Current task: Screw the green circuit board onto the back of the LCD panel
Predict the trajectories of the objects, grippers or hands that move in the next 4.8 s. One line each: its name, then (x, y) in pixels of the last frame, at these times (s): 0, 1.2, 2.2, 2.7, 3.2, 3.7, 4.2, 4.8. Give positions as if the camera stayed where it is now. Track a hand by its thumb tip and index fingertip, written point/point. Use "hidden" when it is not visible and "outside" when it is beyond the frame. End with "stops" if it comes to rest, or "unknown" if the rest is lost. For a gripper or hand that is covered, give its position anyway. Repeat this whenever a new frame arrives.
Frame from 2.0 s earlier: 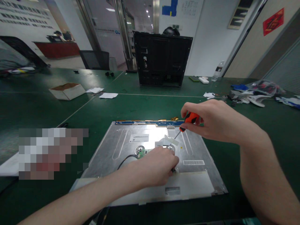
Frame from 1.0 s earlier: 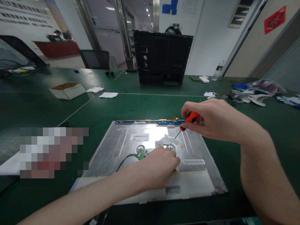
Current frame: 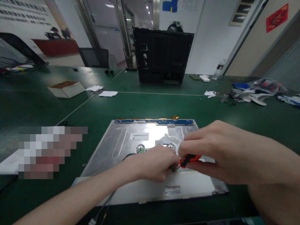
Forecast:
right hand: (191, 163)/(189, 169) (185, 161)/(183, 167) (187, 159)/(187, 163) (189, 159)/(187, 164) (190, 163)/(184, 165) (189, 163)/(186, 166) (189, 161)/(185, 161) (192, 163)/(186, 164)

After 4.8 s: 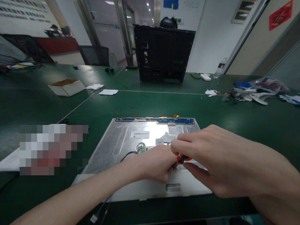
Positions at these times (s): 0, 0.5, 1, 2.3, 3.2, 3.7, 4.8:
right hand: (189, 163)/(182, 164) (186, 161)/(184, 161) (184, 159)/(184, 160) (183, 159)/(184, 159) (188, 163)/(184, 163) (185, 162)/(184, 162) (182, 157)/(182, 158)

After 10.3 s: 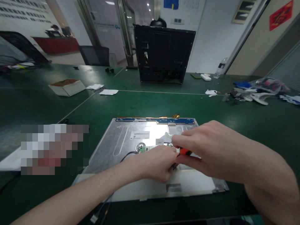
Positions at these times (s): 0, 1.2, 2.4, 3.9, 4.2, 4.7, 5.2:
right hand: (181, 155)/(183, 156) (187, 160)/(184, 160) (185, 159)/(183, 158) (185, 161)/(181, 159) (186, 158)/(182, 157) (189, 161)/(183, 161) (188, 161)/(182, 160)

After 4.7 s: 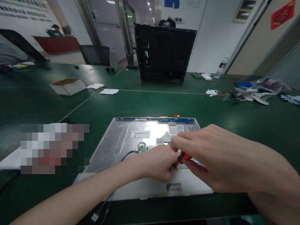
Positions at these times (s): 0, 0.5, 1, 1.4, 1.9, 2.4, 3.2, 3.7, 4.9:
right hand: (189, 161)/(183, 162) (188, 162)/(182, 160) (186, 161)/(180, 158) (184, 157)/(181, 156) (185, 155)/(181, 154) (186, 158)/(183, 159) (184, 157)/(182, 158) (189, 160)/(183, 160) (187, 163)/(178, 158)

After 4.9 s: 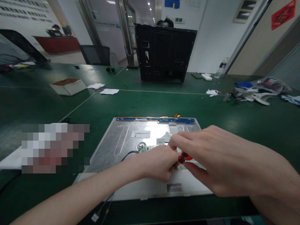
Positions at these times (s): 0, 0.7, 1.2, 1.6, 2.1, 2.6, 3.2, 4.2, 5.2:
right hand: (188, 163)/(178, 158) (188, 162)/(180, 159) (185, 166)/(180, 160) (185, 157)/(178, 155) (187, 157)/(177, 155) (187, 158)/(182, 159) (188, 159)/(183, 162) (188, 162)/(179, 162) (185, 158)/(182, 155)

